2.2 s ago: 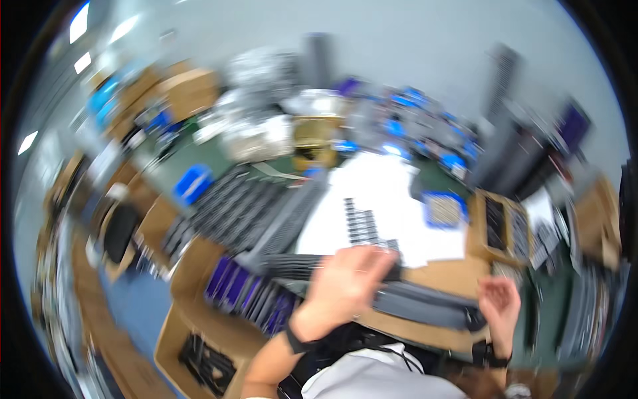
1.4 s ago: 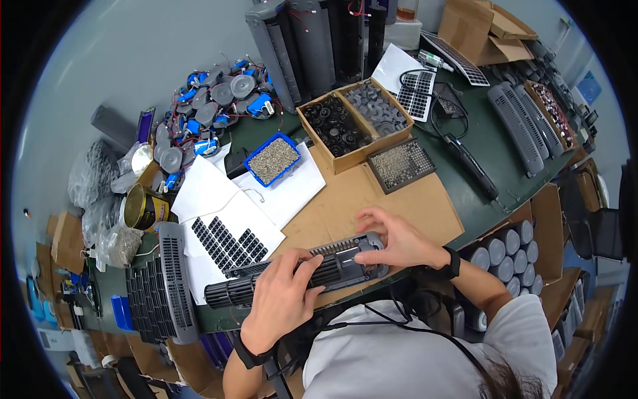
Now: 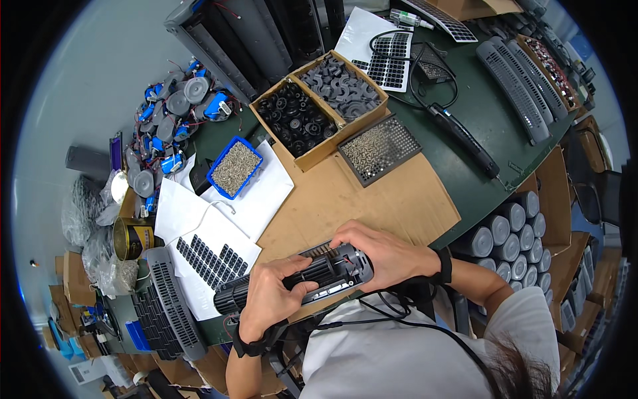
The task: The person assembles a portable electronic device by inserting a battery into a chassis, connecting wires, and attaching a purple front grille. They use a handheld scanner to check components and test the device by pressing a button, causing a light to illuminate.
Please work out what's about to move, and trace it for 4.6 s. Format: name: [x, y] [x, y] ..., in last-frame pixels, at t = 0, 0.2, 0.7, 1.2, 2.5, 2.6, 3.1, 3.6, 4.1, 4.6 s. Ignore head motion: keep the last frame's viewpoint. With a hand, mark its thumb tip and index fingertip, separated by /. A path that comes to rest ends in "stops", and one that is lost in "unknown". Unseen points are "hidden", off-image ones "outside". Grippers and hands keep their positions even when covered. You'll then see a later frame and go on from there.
gray plastic fan chassis: [311, 276] [311, 277] [301, 276] [296, 277] [296, 274] [296, 273] [293, 268] [302, 272] [305, 271] [314, 268]
black cylindrical fan rotor: [284, 282] [283, 283] [269, 284] [237, 317] [272, 281] [271, 283] [254, 303] [254, 303] [287, 279] [300, 276]
small black round bearing: hidden hidden hidden hidden hidden hidden hidden hidden [233, 289] [259, 278]
left hand: [312, 285]/[306, 262] [313, 285]/[306, 263] [322, 283]/[318, 260] [228, 285]/[220, 289] [235, 277]/[231, 288] [234, 278]/[229, 285] [296, 298]/[288, 287] [306, 284]/[286, 265] [231, 293]/[226, 283] [261, 287]/[254, 273]
right hand: [357, 285]/[338, 246] [358, 286]/[338, 248] [360, 284]/[344, 244] [364, 277]/[348, 244] [346, 228]/[339, 237] [344, 226]/[338, 235] [319, 100]/[319, 96] [268, 138]/[261, 133] [314, 262]/[300, 251] [335, 271]/[326, 248]

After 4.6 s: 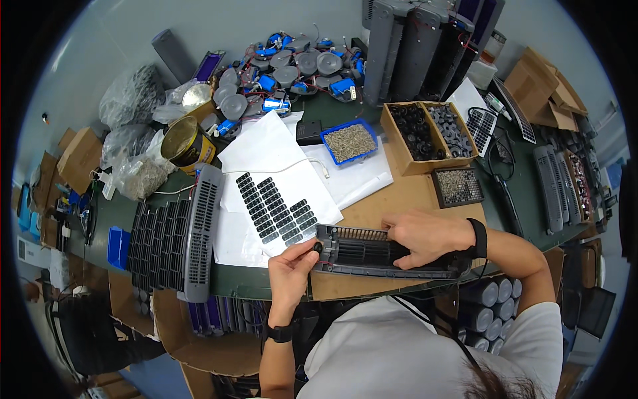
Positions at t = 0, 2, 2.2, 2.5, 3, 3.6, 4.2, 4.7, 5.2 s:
gray plastic fan chassis: [384, 253] [388, 253] [389, 253] [390, 252] [399, 253] [399, 253] [399, 253] [385, 251] [382, 254]
black cylindrical fan rotor: [379, 252] [384, 251] [385, 251] [386, 251] [394, 254] [394, 254] [394, 254] [375, 248] [372, 250]
small black round bearing: [318, 246] [335, 246] [337, 244] [337, 246] hidden hidden hidden hidden hidden
small gray retaining bracket: hidden hidden hidden hidden hidden [438, 124] [396, 159] [315, 248] [334, 243]
left hand: [316, 255]/[314, 240] [331, 253]/[330, 243] [333, 248]/[331, 241] [334, 244]/[332, 242] [327, 243]/[326, 242] [309, 236]/[308, 236] [329, 235]/[327, 226] [312, 244]/[311, 236] [331, 243]/[330, 237]
right hand: [402, 262]/[399, 241] [404, 260]/[404, 239] [404, 260]/[404, 240] [404, 260]/[403, 240] [446, 167]/[441, 159] [442, 125]/[438, 120] [406, 161]/[402, 148] [382, 269]/[361, 219] [391, 276]/[365, 224]

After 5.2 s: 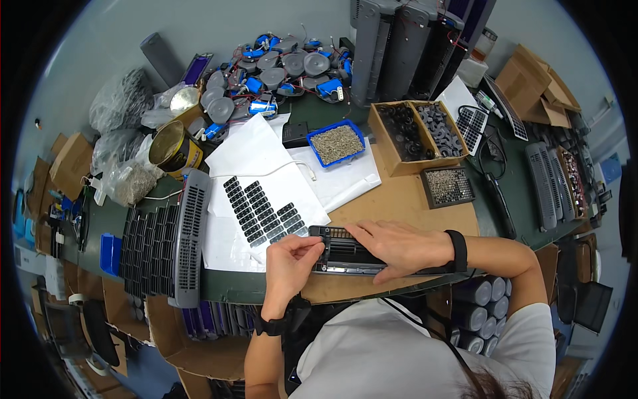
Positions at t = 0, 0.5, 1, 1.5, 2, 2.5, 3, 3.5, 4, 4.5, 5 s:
gray plastic fan chassis: [371, 256] [371, 257] [387, 255] stops
black cylindrical fan rotor: [361, 252] [360, 253] [385, 254] stops
left hand: [319, 246]/[318, 240] [320, 243]/[320, 241] [315, 245]/[316, 240] [207, 156]/[208, 146] [327, 154]/[325, 148] [326, 146]/[323, 144] [292, 232]/[292, 226] [309, 253]/[311, 245] [316, 258]/[316, 248] [314, 256]/[319, 249] [316, 248]/[307, 229]
right hand: [381, 278]/[353, 227] [380, 279]/[352, 228] [421, 259]/[400, 211] [423, 128]/[420, 119] [341, 149]/[346, 144] [343, 143]/[346, 141] [327, 239]/[324, 237] [331, 237]/[331, 239] [335, 236]/[320, 230] [337, 235]/[321, 230] [441, 171]/[431, 147]

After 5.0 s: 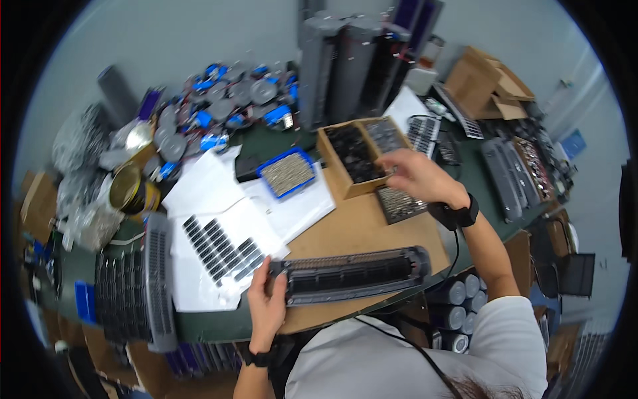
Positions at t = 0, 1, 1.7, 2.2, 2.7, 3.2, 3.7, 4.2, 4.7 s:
gray plastic fan chassis: [351, 276] [349, 282] [343, 285] [342, 285] [341, 285] [339, 285] [338, 286] [332, 289] [334, 283]
black cylindrical fan rotor: [348, 277] [344, 282] [335, 287] [334, 287] [333, 286] [332, 286] [331, 287] [327, 291] [329, 282]
black corded electric screwdriver: [446, 212] [412, 213] [343, 223] [342, 223] [341, 226] [336, 229] [330, 230] [308, 250] [353, 243]
left hand: [282, 278]/[271, 259] [309, 286]/[286, 262] [313, 287]/[287, 263] [314, 288]/[289, 262] [315, 287]/[289, 261] [315, 287]/[290, 262] [316, 288]/[291, 262] [316, 291]/[296, 267] [332, 298]/[291, 261]
right hand: [398, 187]/[386, 165] [474, 221]/[378, 182] [369, 236]/[303, 211] [370, 236]/[305, 211] [370, 240]/[304, 211] [362, 247]/[301, 216] [350, 251]/[297, 220] [322, 268]/[280, 249] [402, 255]/[316, 226]

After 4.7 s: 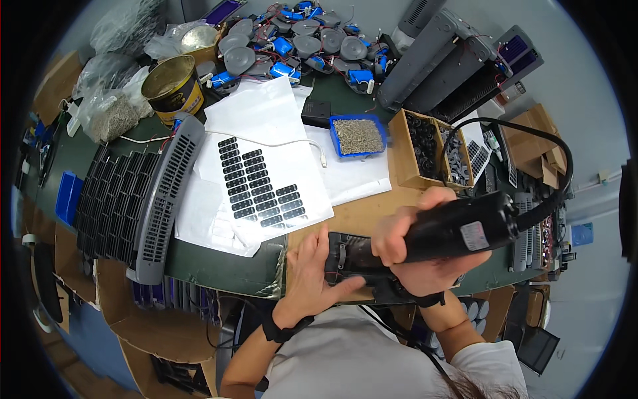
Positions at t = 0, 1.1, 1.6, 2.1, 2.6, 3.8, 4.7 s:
gray plastic fan chassis: [367, 263] [356, 252] [393, 259] [395, 264] stops
black cylindrical fan rotor: [365, 261] hidden [392, 259] [397, 267] stops
black corded electric screwdriver: [449, 231] [420, 280] [517, 219] [479, 232] [466, 223] [473, 225] [473, 225]
gray end cap with blue battery: hidden hidden hidden hidden hidden [334, 177] [301, 187]
left hand: [356, 279]/[327, 226] [356, 292]/[344, 255] [350, 283]/[340, 246] [276, 317]/[246, 265] [255, 14]/[251, 7] [330, 157]/[345, 137] [80, 205]/[144, 11]
right hand: [495, 259]/[416, 201] [384, 269]/[377, 256] [552, 238]/[527, 185] [477, 238]/[489, 218] [473, 239]/[487, 215] [457, 237]/[463, 210] [517, 241]/[522, 226]

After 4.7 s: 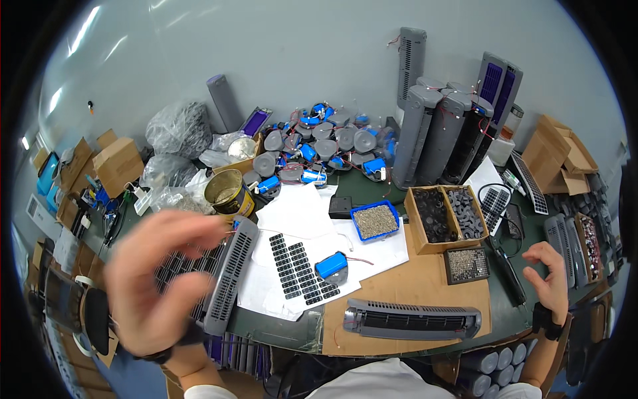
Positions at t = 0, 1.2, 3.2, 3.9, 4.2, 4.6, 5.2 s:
gray end cap with blue battery: [267, 187] [269, 185] [373, 305] [381, 311] [383, 310] [383, 310] [375, 315]
left hand: [221, 265]/[220, 216] [269, 192]/[271, 187] [353, 301]/[366, 284] [385, 316]/[379, 288] [390, 321]/[380, 288] [384, 317]/[381, 289] [386, 327]/[377, 292]
right hand: [526, 275]/[529, 258] [481, 273]/[482, 261] [402, 322]/[396, 310] [399, 347]/[394, 336] [396, 342]/[391, 337] [404, 325]/[401, 322] [400, 319]/[398, 303]

